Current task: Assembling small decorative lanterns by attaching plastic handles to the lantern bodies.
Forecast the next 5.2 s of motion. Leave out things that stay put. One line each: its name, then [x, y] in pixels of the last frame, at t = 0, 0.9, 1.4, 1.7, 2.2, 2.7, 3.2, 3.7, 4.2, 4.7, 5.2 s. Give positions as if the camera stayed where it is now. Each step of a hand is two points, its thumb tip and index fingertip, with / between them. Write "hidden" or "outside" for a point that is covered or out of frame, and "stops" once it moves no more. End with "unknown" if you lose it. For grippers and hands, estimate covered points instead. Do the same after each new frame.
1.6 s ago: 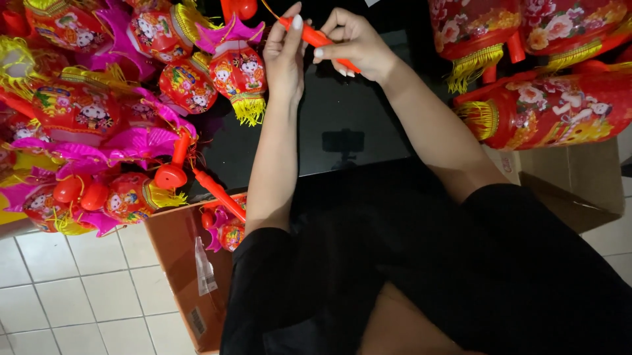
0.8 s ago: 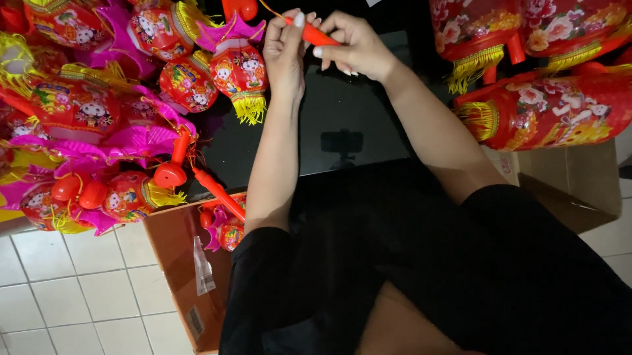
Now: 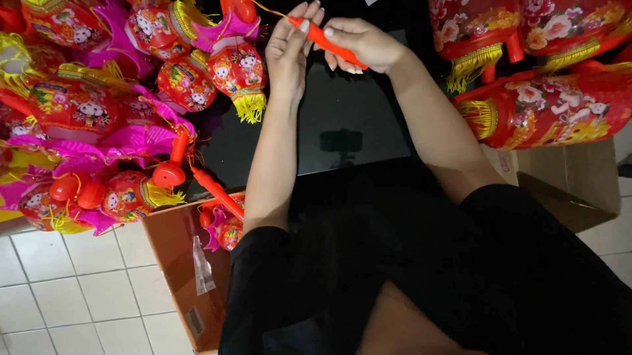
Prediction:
small red lantern with pink roof and yellow tassel: [237, 69] [237, 69] [237, 69] [237, 69] [303, 34] [329, 37] [315, 24] [328, 38] [311, 35] [309, 27] [306, 17]
red plastic tube handle: [329, 43] [336, 45] [345, 33] [359, 4] [356, 19] [376, 2] [371, 10] outside [350, 7] [350, 6] [345, 10]
left hand: [307, 26]/[306, 6] [319, 35]/[310, 5] [331, 43]/[319, 4] [315, 56]/[314, 38] [312, 24]/outside [307, 36]/[320, 10] [285, 8]/[328, 12] [304, 43]/[321, 8] [287, 37]/[309, 2] [283, 31]/[298, 2] [314, 48]/outside
right hand: [325, 32]/[321, 47] [328, 36]/[324, 47] [347, 20]/[333, 37] outside/[347, 16] [362, 10]/outside outside outside/[356, 6] outside/[364, 0] outside outside [342, 14]/[343, 5]

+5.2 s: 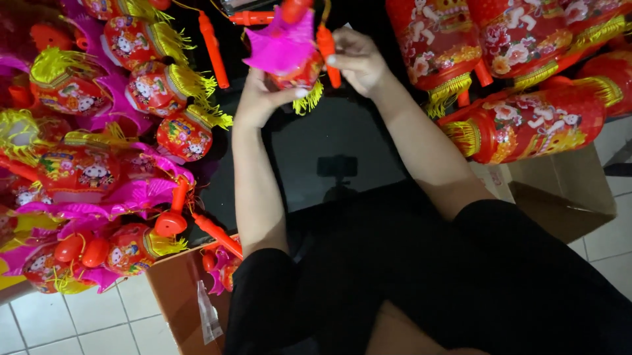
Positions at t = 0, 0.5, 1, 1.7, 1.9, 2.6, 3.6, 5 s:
small red lantern with pink roof and yellow tassel: [294, 65] [296, 68] [304, 66] [296, 73] [300, 64] [309, 85] [311, 97] [312, 91]
red plastic tube handle: [329, 56] [338, 66] [361, 64] [341, 73] [345, 68] [355, 81] [351, 91] [351, 84]
left hand: [304, 92]/[283, 47] [315, 75]/[285, 34] [325, 88]/[294, 42] [267, 73]/[294, 65] [262, 59]/[317, 57] [272, 85]/[319, 75] [277, 101]/[317, 79] [290, 110]/[320, 80]
right hand: [326, 60]/[327, 53] [337, 79]/[334, 65] [358, 78]/[350, 62] [346, 58]/[329, 58] [354, 49]/[341, 59] [360, 55]/[341, 63] [361, 64]/[339, 71] [383, 88]/[361, 90]

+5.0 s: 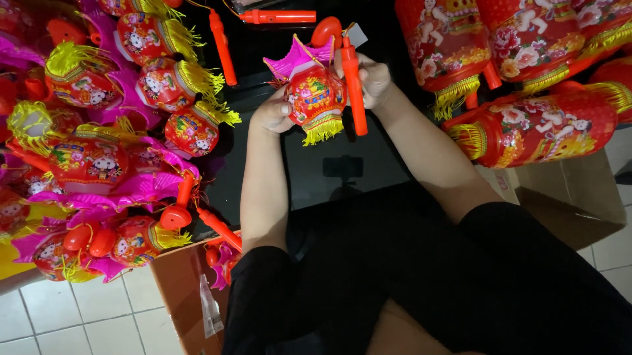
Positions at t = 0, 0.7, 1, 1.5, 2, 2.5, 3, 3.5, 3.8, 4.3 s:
small red lantern with pink roof and yellow tassel: [316, 94] [314, 93] [314, 94] [309, 87] [305, 77] [306, 78] [305, 78] [304, 83] [304, 82] [298, 72]
red plastic tube handle: [354, 88] [352, 87] [351, 88] [347, 83] [342, 73] [343, 73] [343, 72] [343, 74] [344, 73] [334, 51]
left hand: [294, 112]/[324, 83] [290, 109]/[324, 85] [290, 110]/[321, 85] [285, 101]/[318, 74] [282, 94]/[314, 69] [281, 90]/[314, 64] [281, 86]/[309, 53] [281, 88]/[300, 49] [283, 89]/[297, 47] [267, 61]/[298, 56]
right hand: [385, 93]/[364, 94] [360, 74]/[343, 76] [358, 74]/[343, 76] [353, 68]/[338, 72] [349, 55]/[333, 60] [348, 51]/[331, 57] [348, 56]/[330, 62] [345, 58]/[324, 63] [345, 53]/[323, 60] [337, 26]/[312, 32]

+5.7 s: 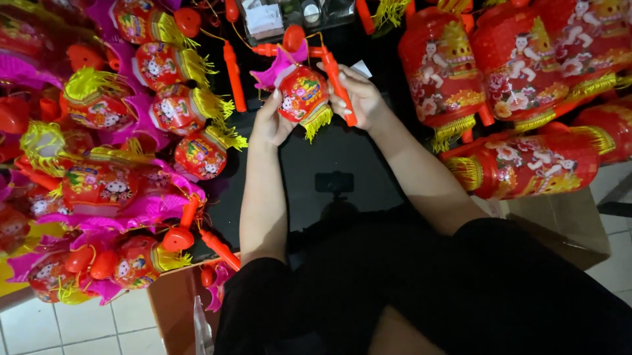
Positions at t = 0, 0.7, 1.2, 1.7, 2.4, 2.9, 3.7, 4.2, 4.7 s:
small red lantern with pink roof and yellow tassel: [301, 94] [300, 96] [306, 97] [344, 128] [330, 131] [294, 134] [277, 92] stops
red plastic tube handle: [340, 89] [347, 88] [344, 85] [386, 112] [369, 132] [364, 116] [355, 90] [342, 103] [336, 102]
left hand: [279, 93]/[302, 81] [269, 86]/[296, 77] [285, 98]/[300, 84] [342, 140]/[342, 119] [304, 129]/[328, 113] [274, 126]/[274, 113] [342, 66]/[341, 66] [333, 93]/[339, 75] [317, 101]/[316, 86]
right hand: [340, 76]/[321, 66] [348, 73]/[334, 77] [342, 79]/[338, 79] [375, 139]/[387, 121] [375, 125]/[363, 120] [373, 100]/[342, 106] [357, 82]/[352, 88] [346, 102]/[333, 97] [344, 108]/[341, 105]

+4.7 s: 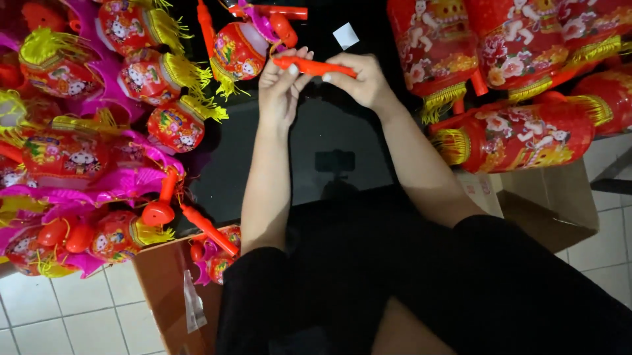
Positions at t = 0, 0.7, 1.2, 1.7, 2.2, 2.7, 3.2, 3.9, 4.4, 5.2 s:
red plastic tube handle: [316, 68] [322, 70] [323, 72] [318, 75] [321, 70] [327, 73] [298, 123] [299, 26] [316, 93] [334, 92]
blue and white battery: hidden hidden hidden hidden hidden hidden [297, 76] [313, 79] [301, 73] [313, 71]
blue and white battery: hidden hidden hidden hidden hidden hidden hidden [310, 106] [304, 97] [309, 90]
left hand: [296, 67]/[295, 51] [294, 67]/[296, 56] [294, 69]/[298, 57] [288, 67]/[294, 55] [291, 65]/[297, 54] [285, 59]/[293, 51] [283, 61]/[294, 53] [302, 61]/[314, 57] [291, 60]/[297, 57] [300, 64]/[307, 53]
right hand: [324, 74]/[321, 71] [330, 75]/[343, 73] [333, 73]/[354, 89] [326, 87]/[338, 75] [331, 77]/[348, 77] [329, 82]/[340, 71] [295, 129]/[287, 130] [316, 2]/[321, 15] [305, 108]/[308, 90] [312, 81]/[309, 61]

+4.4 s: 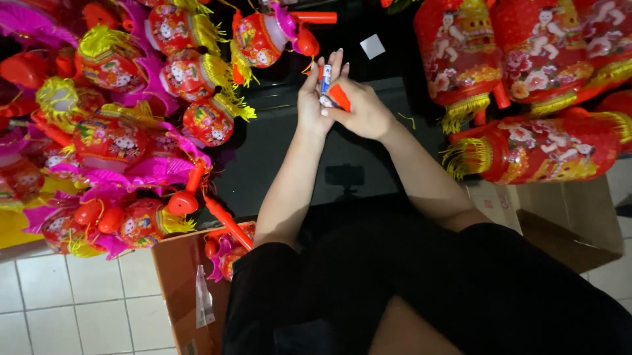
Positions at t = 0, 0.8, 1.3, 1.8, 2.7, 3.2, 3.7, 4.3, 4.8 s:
red plastic tube handle: [339, 97] [356, 96] [356, 92] [359, 63] [344, 92] [343, 92] [346, 89] stops
blue and white battery: [326, 78] [339, 75] [339, 72] [346, 69] [360, 63] stops
blue and white battery: [327, 101] [333, 94] [337, 89] hidden hidden hidden hidden hidden hidden
left hand: [317, 66]/[323, 63] [326, 68]/[333, 59] [321, 66]/[324, 47] [305, 64]/[317, 68] [307, 66]/[318, 60] [320, 67]/[324, 59] [325, 70]/[328, 53] [328, 73]/[332, 55] [335, 75]/[335, 59]
right hand: [328, 110]/[331, 94] [336, 85]/[335, 66] [333, 78]/[334, 68] [349, 67]/[358, 43] [351, 106]/[353, 105] [350, 108]/[357, 102] [348, 106]/[356, 89] [346, 107]/[352, 97] [350, 103]/[352, 95]

